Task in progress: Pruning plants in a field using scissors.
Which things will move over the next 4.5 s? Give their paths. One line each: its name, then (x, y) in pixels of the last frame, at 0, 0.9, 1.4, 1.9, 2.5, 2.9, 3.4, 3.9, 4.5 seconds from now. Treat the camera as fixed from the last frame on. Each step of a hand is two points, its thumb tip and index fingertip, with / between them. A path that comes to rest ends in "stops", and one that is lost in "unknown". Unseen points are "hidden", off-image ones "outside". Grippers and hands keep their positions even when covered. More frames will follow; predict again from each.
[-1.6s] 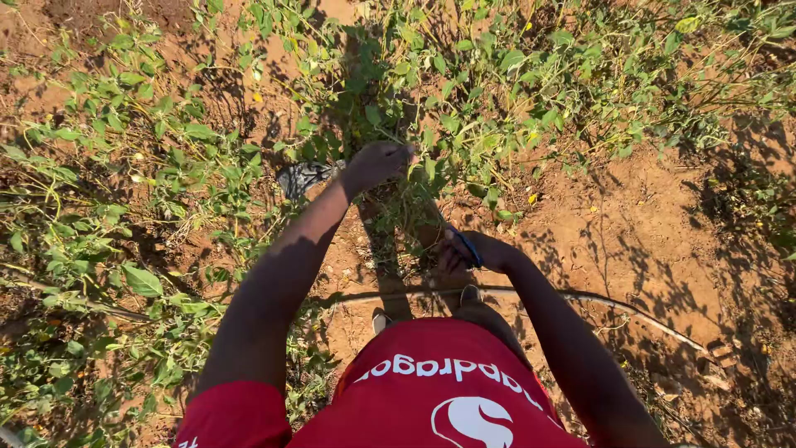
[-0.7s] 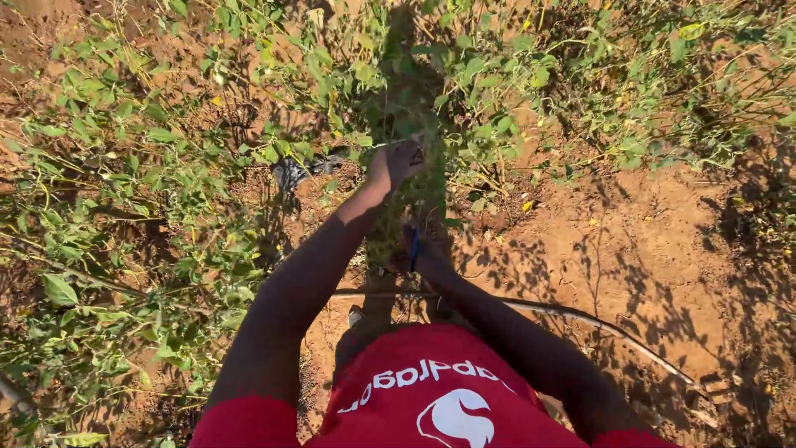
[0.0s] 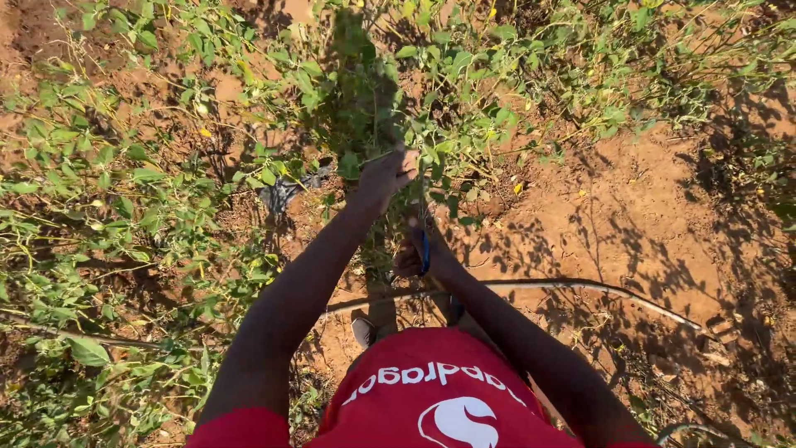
blue-handled scissors: (424, 236) (429, 241) (429, 232) (426, 242) (417, 231) (437, 266) (419, 239) (421, 242) (425, 259)
left hand: (399, 147)/(412, 154) (384, 138)/(401, 146) (382, 141)/(395, 148) (395, 141)/(407, 144) (399, 148)/(414, 155) (379, 137)/(393, 143) (396, 148)/(409, 157) (385, 154)/(394, 162) (322, 161)/(339, 168)
right hand: (409, 229)/(405, 243) (414, 228)/(410, 252) (417, 223)/(412, 247) (414, 228)/(404, 255) (405, 219)/(401, 246) (413, 270)/(424, 281) (416, 223)/(401, 257) (410, 232)/(407, 259) (408, 265)/(418, 264)

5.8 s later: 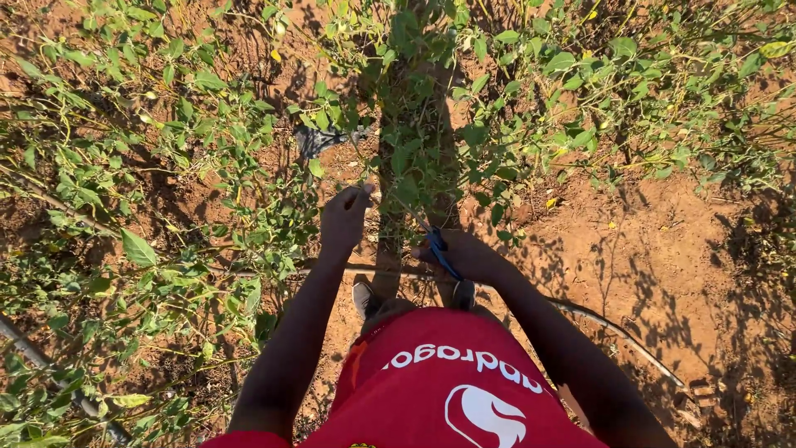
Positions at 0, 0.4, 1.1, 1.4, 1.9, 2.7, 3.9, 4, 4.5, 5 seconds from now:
blue-handled scissors: (434, 241) (423, 234) (426, 222) (435, 216) (442, 217) (461, 230) (483, 237) (494, 238) (565, 211) (550, 223)
left hand: (370, 189)/(369, 205) (366, 182)/(364, 189) (364, 191)/(362, 194) (368, 192)/(369, 195) (372, 192)/(374, 190) (354, 176)/(369, 175) (346, 186)/(352, 186) (353, 184)/(358, 187) (395, 195)/(396, 185) (389, 190)/(387, 190)
right hand: (414, 252)/(432, 259) (405, 239)/(418, 258) (409, 237)/(427, 245) (413, 216)/(420, 233) (421, 226)/(458, 244) (450, 229)/(448, 248) (473, 232)/(462, 252) (484, 229)/(472, 244) (556, 197)/(535, 209) (544, 219)/(529, 221)

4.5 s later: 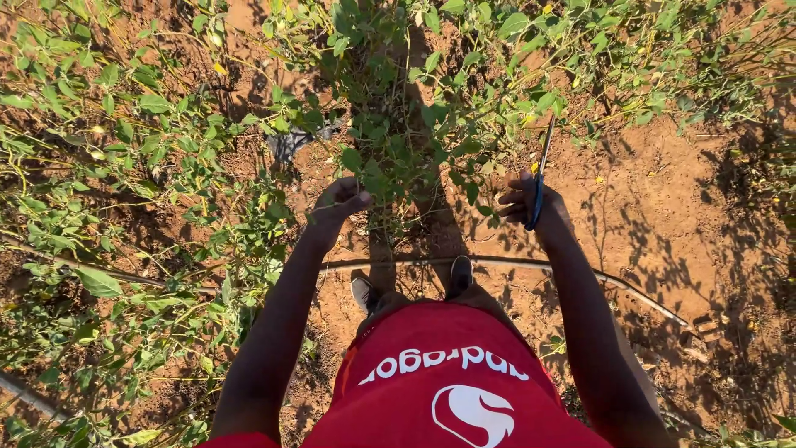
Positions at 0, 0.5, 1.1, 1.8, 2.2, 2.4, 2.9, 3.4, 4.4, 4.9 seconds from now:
blue-handled scissors: (539, 184) (529, 196) (521, 210) (485, 206) (427, 213) (413, 212) (423, 209) (423, 221) (449, 223) (515, 194)
left hand: (364, 196)/(364, 185) (357, 192)/(357, 190) (487, 149)/(459, 121) (435, 140)/(426, 141) (370, 155)/(369, 152) (367, 153)/(364, 160) (369, 169)/(347, 183) (365, 178)/(355, 183) (346, 192)/(353, 186) (393, 157)/(399, 159)
right hand: (527, 172)/(510, 186) (522, 193)/(508, 197) (501, 210)/(503, 216) (480, 206)/(465, 205) (425, 207)/(408, 211) (408, 204)/(396, 218) (410, 209)/(417, 223) (408, 216)/(416, 243) (437, 221)/(433, 230) (505, 191)/(501, 190)

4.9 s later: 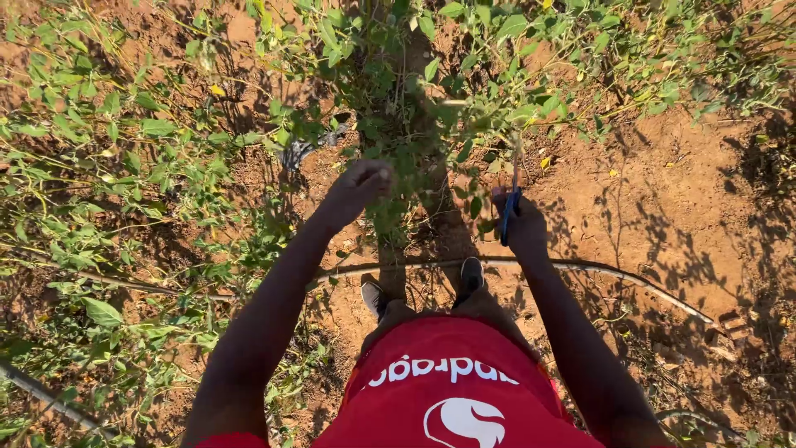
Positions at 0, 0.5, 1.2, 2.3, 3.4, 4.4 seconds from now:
blue-handled scissors: (511, 203) (486, 222) (481, 238) (474, 231) (486, 247) (464, 236)
left hand: (382, 174)/(389, 175) (467, 207)/(470, 208) (458, 215)/(444, 195) (452, 217)/(436, 196) (454, 221)/(437, 200) (450, 225)/(435, 206)
right hand: (500, 201)/(496, 198) (477, 214)/(462, 221) (464, 250)/(483, 262) (469, 239)/(489, 241) (470, 234)/(475, 253) (455, 213)/(445, 234)

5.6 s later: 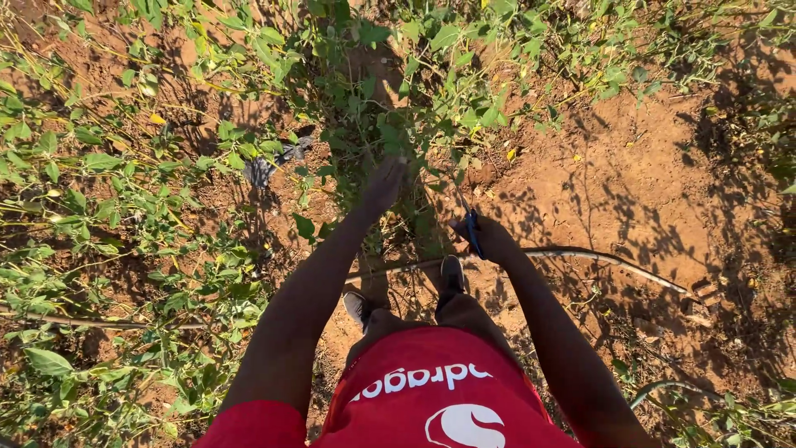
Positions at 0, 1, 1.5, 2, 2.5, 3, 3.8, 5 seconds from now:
blue-handled scissors: (470, 224) (474, 223) (462, 223) (465, 216) (496, 147) (456, 138) (449, 168) (470, 167)
left hand: (400, 162)/(405, 163) (313, 197)/(323, 182) (293, 199)/(302, 186) (310, 169)/(318, 159) (401, 136)/(399, 133) (406, 136)/(404, 136) (396, 140)/(402, 142) (366, 238)/(346, 203)
right hand: (451, 224)/(465, 236) (463, 227)/(453, 227) (444, 225)/(444, 224) (445, 212)/(451, 209) (493, 144)/(459, 157) (461, 113)/(425, 156) (450, 144)/(425, 189) (458, 161)/(454, 188)

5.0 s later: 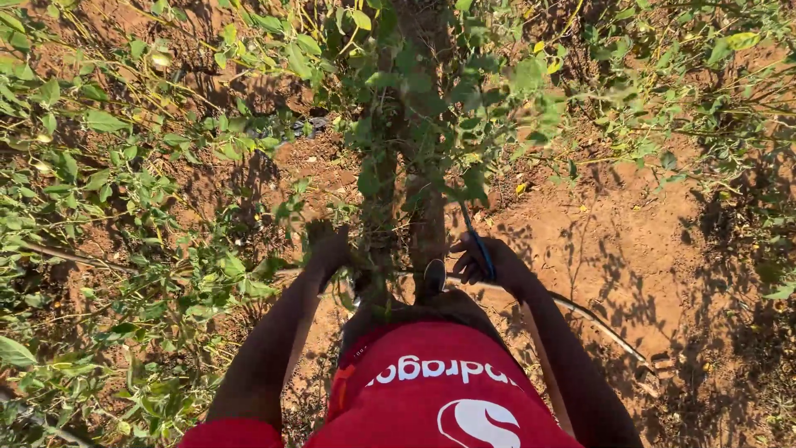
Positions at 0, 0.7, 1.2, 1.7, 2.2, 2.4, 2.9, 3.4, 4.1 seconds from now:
blue-handled scissors: (476, 241) (418, 249) (385, 248) (386, 244) (413, 256) (422, 258) (432, 226) (432, 228) (426, 195)
left hand: (357, 262)/(345, 222) (348, 268)/(338, 254) (332, 259)/(331, 246) (319, 250)/(326, 240) (346, 262)/(351, 251) (347, 262)/(349, 253) (363, 266)/(368, 256) (373, 267)/(374, 256) (363, 270)/(362, 259)
right hand: (467, 236)/(455, 254) (399, 238)/(391, 240) (375, 245)/(380, 237) (387, 243)/(394, 240) (414, 263)/(422, 265) (413, 263)/(422, 267) (419, 231)/(442, 238) (428, 226)/(450, 219) (405, 189)/(413, 205)

